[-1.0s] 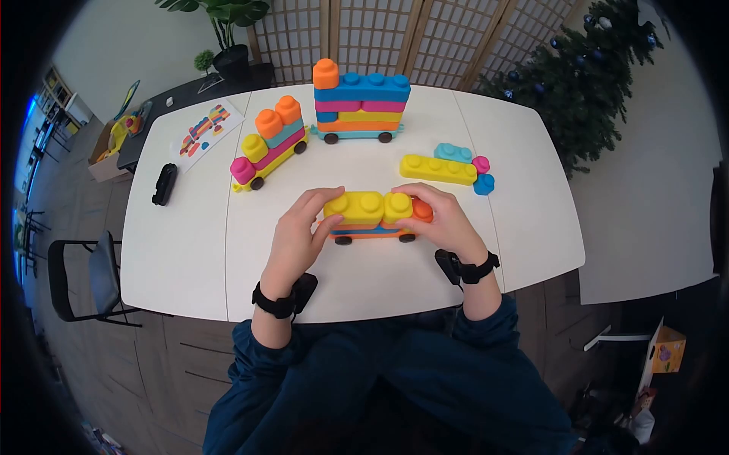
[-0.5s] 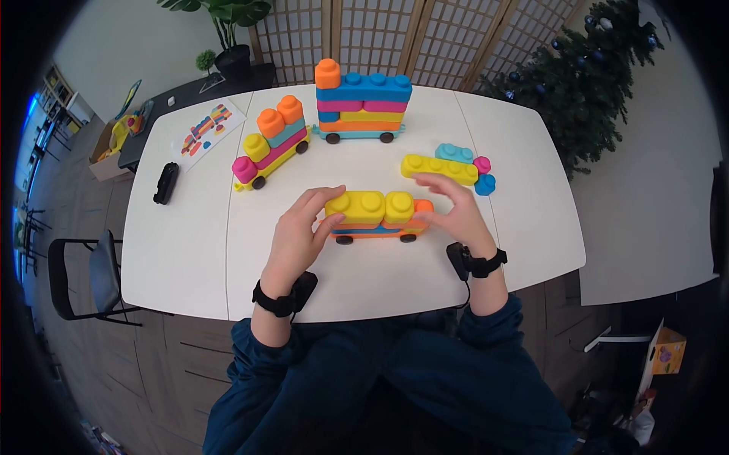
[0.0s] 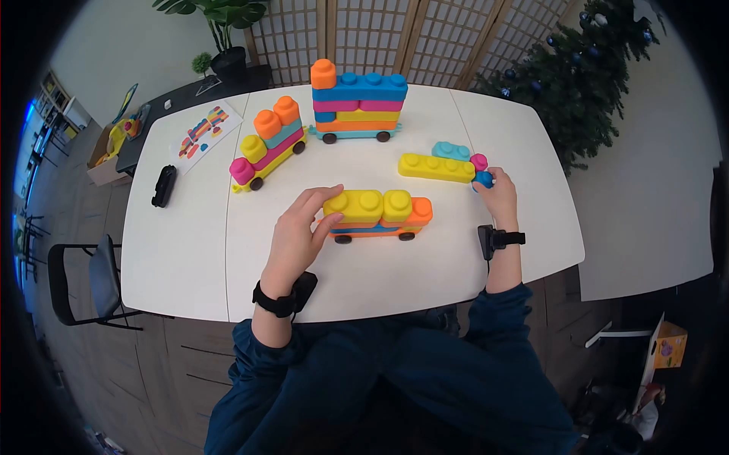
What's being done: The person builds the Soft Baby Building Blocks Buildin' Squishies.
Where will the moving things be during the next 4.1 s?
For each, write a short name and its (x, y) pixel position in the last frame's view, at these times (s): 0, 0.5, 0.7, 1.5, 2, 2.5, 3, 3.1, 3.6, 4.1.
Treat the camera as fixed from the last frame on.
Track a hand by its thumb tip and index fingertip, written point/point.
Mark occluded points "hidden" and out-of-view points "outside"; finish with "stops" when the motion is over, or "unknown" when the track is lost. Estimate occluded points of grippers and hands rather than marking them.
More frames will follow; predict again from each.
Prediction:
small blue single-stud block: (483, 180) (474, 171) (438, 193) (420, 194) (421, 204) stops
long yellow four-stud block: (436, 168) (436, 168) (436, 168) (436, 168) (436, 168) (426, 143) (381, 185) (380, 186) stops
right hand: (475, 181)/(487, 168) (473, 177)/(481, 156) (441, 207)/(437, 174) (418, 214)/(414, 182) (466, 173)/(472, 161) (463, 159)/(469, 153) (430, 183)/(437, 168) (427, 186)/(435, 171) (421, 191)/(429, 174) (458, 153)/(465, 143)

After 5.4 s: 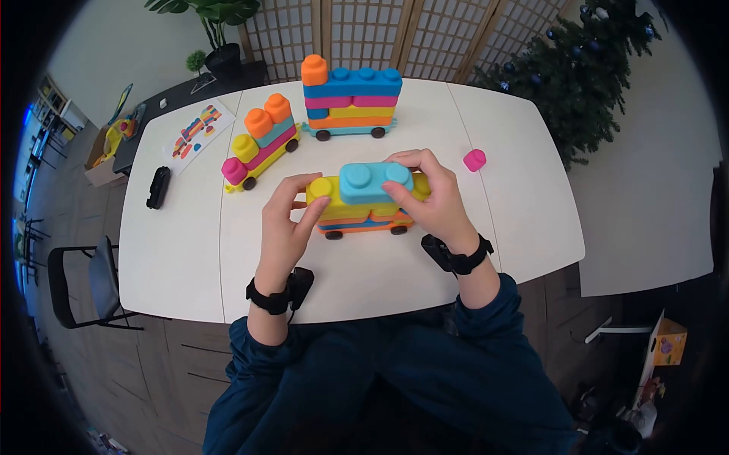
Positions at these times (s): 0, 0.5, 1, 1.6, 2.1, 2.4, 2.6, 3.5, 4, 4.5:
block train car with orange wheeled base: (367, 221) (367, 220) (368, 219) (366, 219) (368, 221) (367, 219) (375, 213) (441, 151) stops
small blue single-stud block: (410, 209) (410, 209) (410, 209) (410, 209) (410, 209) (414, 215) (422, 212) (469, 163) stops
long yellow four-stud block: (371, 198) (373, 197) (374, 197) (371, 199) (372, 202) (373, 200) (382, 192) (448, 129) stops
light blue two-stud block: (376, 182) (376, 182) (376, 182) (376, 182) (376, 182) (375, 180) (389, 172) (458, 111) stops
small pink single-stud block: (475, 159) (474, 158) (447, 159) (430, 182) (428, 182) (428, 181) (440, 179) (488, 139) stops
left hand: (325, 194)/(318, 173) (326, 194)/(319, 173) (326, 193)/(319, 173) (323, 193)/(317, 172) (326, 194)/(317, 171) (322, 217)/(311, 187) (336, 208)/(325, 181) (417, 134)/(408, 102) (208, 215)/(205, 202) (117, 299)/(127, 300)
right hand: (382, 184)/(395, 164) (470, 157)/(481, 139) (454, 172)/(455, 140) (437, 197)/(434, 161) (429, 199)/(431, 159) (405, 229)/(397, 194) (408, 227)/(402, 197) (449, 178)/(459, 162) (513, 204)/(522, 191) (581, 256)/(570, 256)

